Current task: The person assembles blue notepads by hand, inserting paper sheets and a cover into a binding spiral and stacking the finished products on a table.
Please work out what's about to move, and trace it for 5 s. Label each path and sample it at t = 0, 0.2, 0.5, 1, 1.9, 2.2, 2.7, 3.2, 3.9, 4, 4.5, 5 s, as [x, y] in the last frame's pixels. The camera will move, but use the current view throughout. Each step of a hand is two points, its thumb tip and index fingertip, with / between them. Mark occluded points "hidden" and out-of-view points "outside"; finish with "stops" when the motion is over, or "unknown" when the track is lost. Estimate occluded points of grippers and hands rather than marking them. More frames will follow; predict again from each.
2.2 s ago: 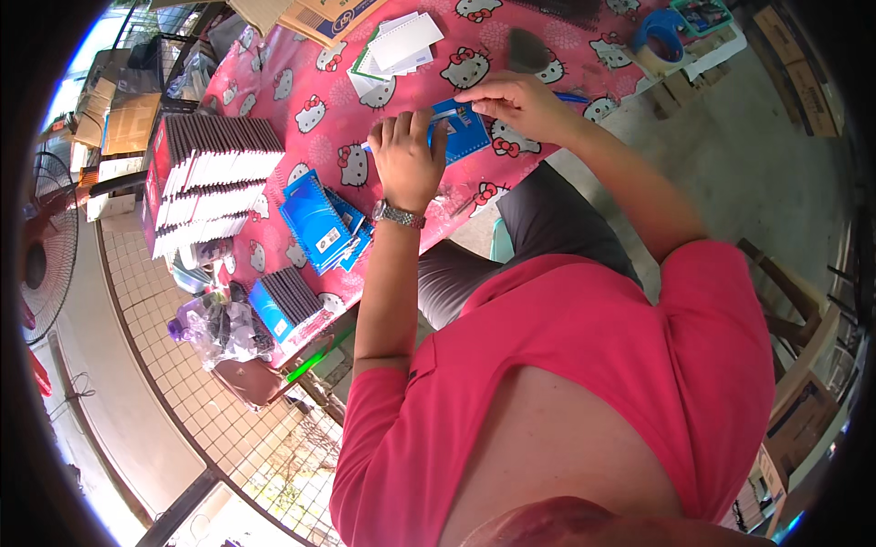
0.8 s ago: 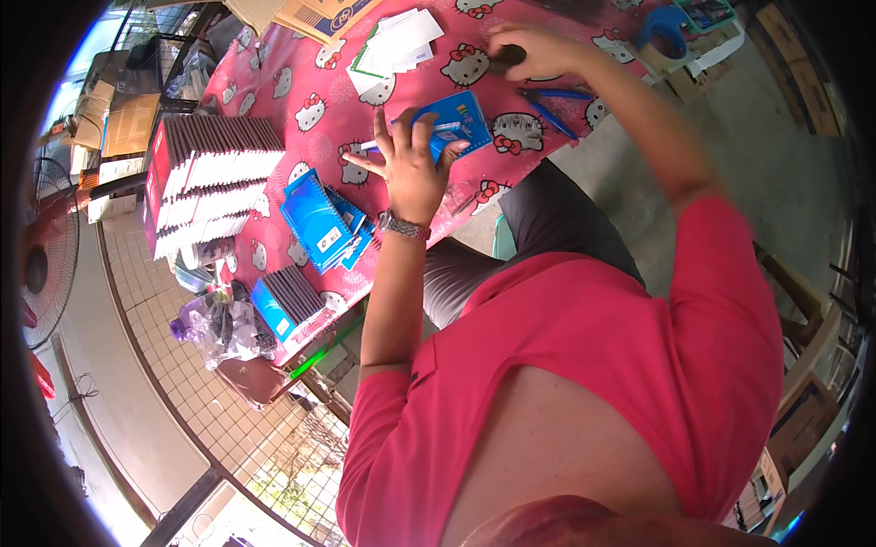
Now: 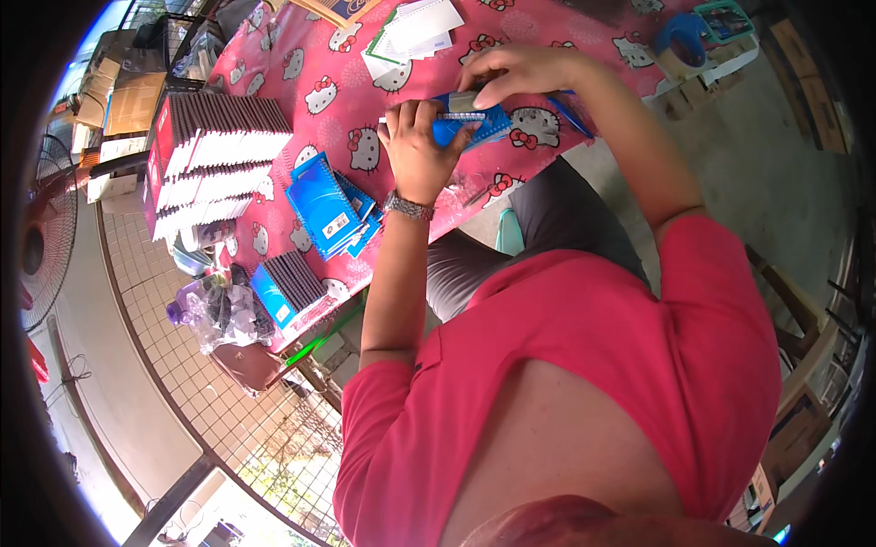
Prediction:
dark green rubber pad: [465, 100] [456, 94] [439, 86] [535, 32] [537, 45] stops
blue-handled pliers: [565, 109] [565, 109] [565, 109] [565, 109] [420, 161] [420, 160] [485, 130] [558, 124] stops
blue notepad: [443, 127] [447, 124] [450, 126] [453, 105] [436, 100] [434, 99] [426, 117] [293, 170] [263, 277] [262, 283] [264, 254] [305, 207]
loose blue cover sheet: [324, 205] [324, 205] [324, 205] [324, 205] [324, 205] [324, 205] [324, 205] [387, 167] [284, 230] [303, 224] [313, 215] [334, 200]
left hand: [472, 127]/[440, 110] [454, 121]/[424, 106] [435, 123]/[411, 110] [417, 108]/[405, 102] [398, 133]/[390, 123] [402, 135]/[395, 125] [400, 133]/[387, 128] [285, 203]/[285, 199] [263, 306]/[267, 306] [262, 312]/[267, 311] [265, 285]/[269, 284] [328, 210]/[303, 212]
right hand: [490, 104]/[460, 98] [472, 98]/[454, 93] [449, 85]/[427, 86] [519, 42]/[526, 15] [443, 162]/[421, 122] [441, 162]/[421, 125] [486, 139]/[482, 106] [420, 195]/[403, 177] [337, 246]/[322, 232] [344, 245]/[331, 226] [324, 189]/[302, 151] [546, 20]/[550, 9]

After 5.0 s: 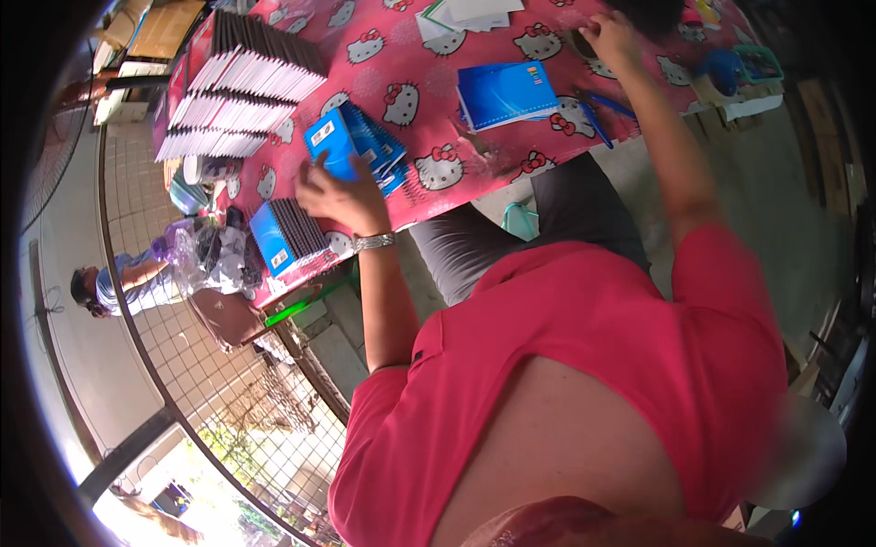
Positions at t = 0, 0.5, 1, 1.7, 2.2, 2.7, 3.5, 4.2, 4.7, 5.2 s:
dark green rubber pad: [582, 44] [582, 44] [582, 44] [582, 44] [582, 44] [528, 61] [513, 56] [597, 50] [600, 42] [600, 42]
blue-handled pliers: [600, 112] [600, 112] [600, 112] [600, 112] [600, 112] [600, 112] [600, 112] [600, 112] [590, 77] [500, 89]
blue notepad: [506, 92] [500, 88] [487, 83] [490, 87] [488, 90] [486, 99] [485, 94] [502, 59] [488, 56] [499, 53]
left hand: [350, 158]/[324, 154] [477, 103]/[488, 88] [508, 81]/[506, 61] [509, 89]/[510, 69] [514, 100]/[508, 82] [507, 101]/[487, 81] [488, 92]/[467, 72] [465, 63]/[459, 56] [454, 61]/[444, 57] [447, 64]/[438, 53]
right hand: [592, 23]/[597, 15] [625, 14]/[624, 3] [529, 95]/[517, 76] [531, 85]/[521, 73] [531, 50]/[537, 37] [539, 79]/[499, 59] [525, 70]/[486, 58] [576, 65]/[594, 32] [569, 96]/[597, 56] [489, 117]/[489, 69]

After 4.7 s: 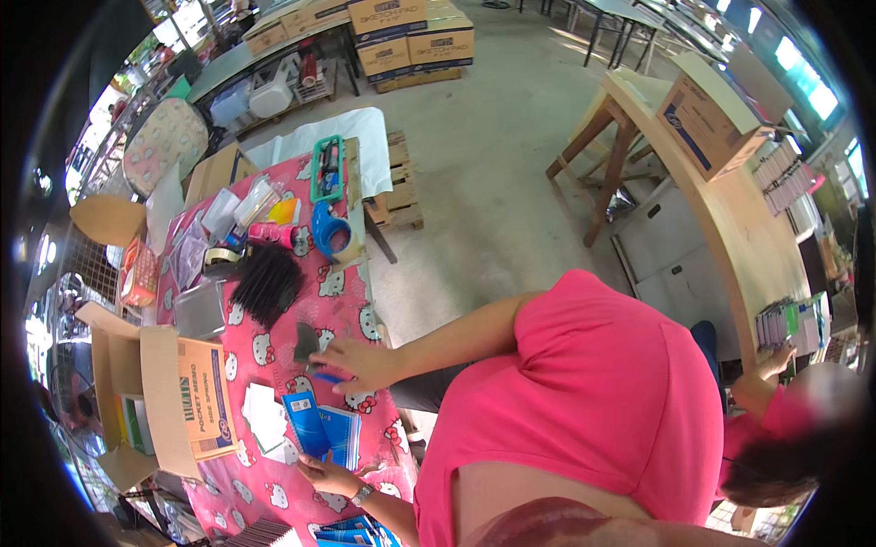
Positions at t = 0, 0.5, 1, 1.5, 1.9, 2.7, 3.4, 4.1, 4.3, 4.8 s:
blue-handled pliers: [328, 377] [327, 449] [329, 452] [327, 450] [329, 452] [333, 394] [339, 350] stops
blue notepad: [307, 423] [308, 408] [305, 414] [299, 417] [297, 419] outside [338, 529] hidden hidden hidden
bunch of blue notepads: [353, 533] [353, 533] [353, 533] [353, 533] [353, 533] [353, 533] [347, 532] [281, 531] [289, 459] [306, 427]
left hand: [304, 451]/[300, 453] [306, 452]/[296, 450] [314, 455]/[302, 454] [313, 454]/[310, 451] [311, 453]/[309, 448] outside [329, 540]/[335, 531] [285, 518]/[277, 527] [303, 442]/[265, 451] [336, 419]/[298, 428]
right hand: [343, 394]/[315, 360] [348, 457]/[313, 446] [350, 455]/[321, 448] [348, 448]/[328, 445] [346, 447]/[329, 445] [322, 371]/[306, 358] [337, 528]/[344, 519] [313, 524]/[265, 483] [321, 443]/[261, 409] [342, 416]/[297, 401]

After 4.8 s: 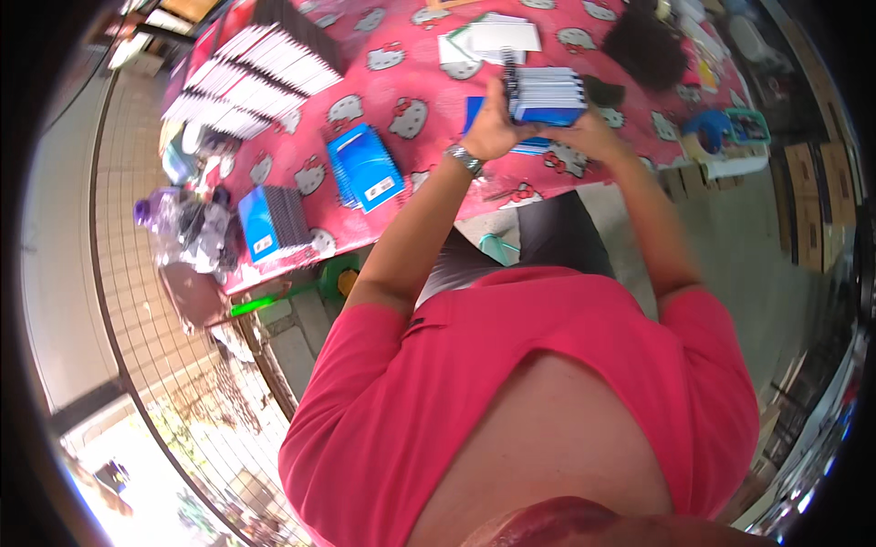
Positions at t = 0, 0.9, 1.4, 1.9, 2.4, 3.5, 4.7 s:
bunch of blue notepads: [546, 94] [245, 232] [258, 224] stops
bunch of blue notepads: [363, 167] [363, 167] [363, 167] [380, 158] [543, 78] [218, 218] [223, 225]
left hand: [546, 129]/[521, 81] [229, 216]/[239, 220] [263, 154]/[241, 151] [359, 152]/[360, 151] [525, 115]/[511, 60] [192, 212]/[205, 205] [500, 151]/[506, 127]
right hand: [543, 134]/[552, 82] [245, 224]/[263, 214] [385, 104]/[401, 96] [384, 153]/[386, 143] [535, 118]/[561, 57] [216, 231]/[245, 165] [609, 64]/[614, 56]

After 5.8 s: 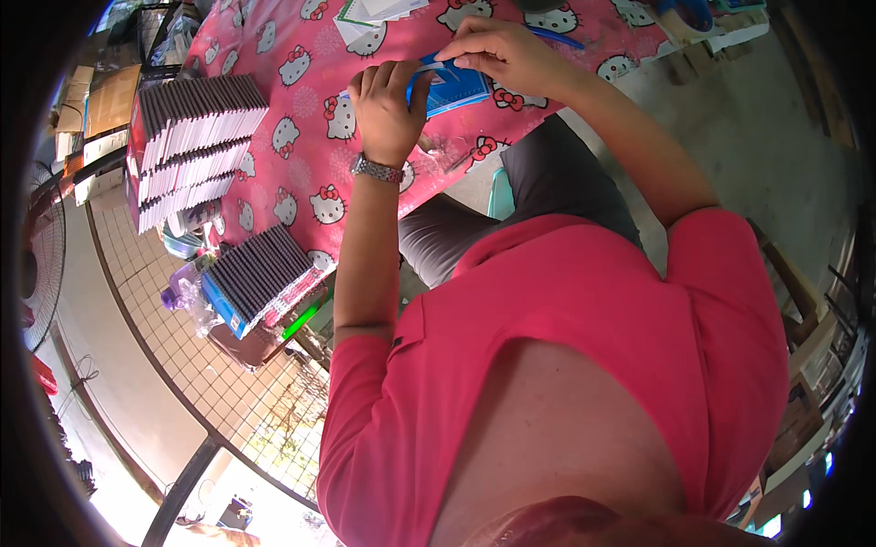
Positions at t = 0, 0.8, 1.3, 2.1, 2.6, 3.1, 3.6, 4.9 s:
dark green rubber pad: hidden outside [436, 57] [432, 55] [409, 48] [397, 56] [492, 2] [492, 2]
blue-handled pliers: [554, 37] [554, 37] [554, 37] [554, 37] [554, 37] [544, 50] [535, 62] [409, 105]
blue notepad: [427, 75] [418, 85] [413, 89] [422, 85] [420, 85] [428, 80] [431, 55] [407, 56]
left hand: [424, 74]/[416, 63] [445, 81]/[433, 69] [440, 88]/[414, 72] [398, 88]/[384, 74] [396, 84]/[382, 69] [394, 80]/[379, 68] [384, 73]/[379, 69] [376, 87]/[372, 85]
right hand: [459, 62]/[440, 56] outside [448, 69]/[440, 55] [458, 58]/[407, 51] [428, 68]/[392, 56] [421, 60]/[377, 56] [531, 79]/[539, 41] [414, 110]/[403, 90]

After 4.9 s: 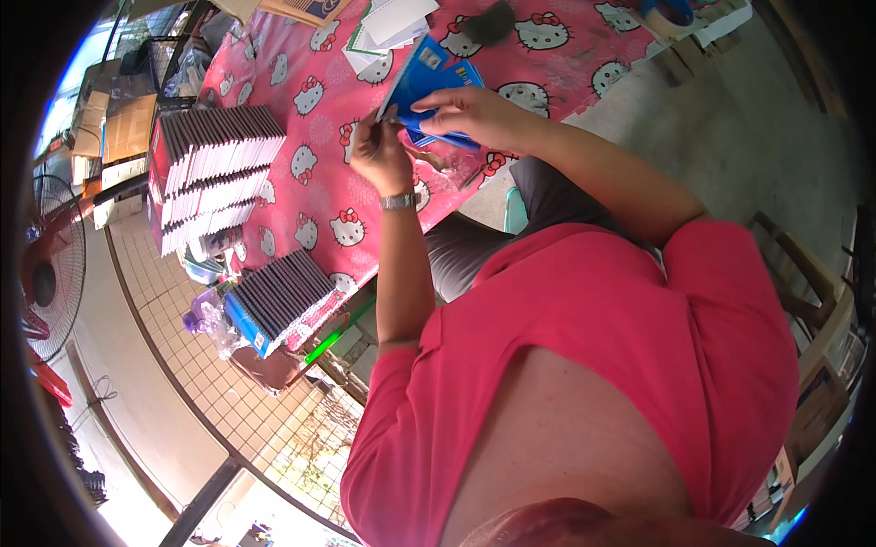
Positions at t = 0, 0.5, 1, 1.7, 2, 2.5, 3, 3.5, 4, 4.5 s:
dark green rubber pad: [489, 25] [489, 25] [489, 25] [489, 25] [489, 25] [448, 57] [465, 74] [447, 71] [437, 66] [493, 28]
blue-handled pliers: [422, 123] [533, 80] stops
blue notepad: [416, 79] [340, 187] [345, 177] stops
blue notepad: [461, 85] [461, 85] [455, 82] [447, 88] [452, 83] [431, 95] [447, 89] [443, 88] stops
left hand: [390, 111]/[385, 109] [382, 154]/[364, 149] [444, 123]/[452, 109] [449, 96]/[439, 83] [458, 100]/[450, 79] [442, 107]/[423, 95] [458, 106]/[434, 91] [442, 104]/[424, 86] [422, 99]/[406, 87] [402, 94]/[391, 85]
right hand: [426, 130]/[415, 112] outside [530, 3]/outside [481, 77]/[468, 76] [471, 91]/[462, 75] [466, 66]/[441, 57] [493, 82]/[445, 76] [464, 79]/[426, 72] [453, 75]/[407, 70] [498, 34]/[501, 6]

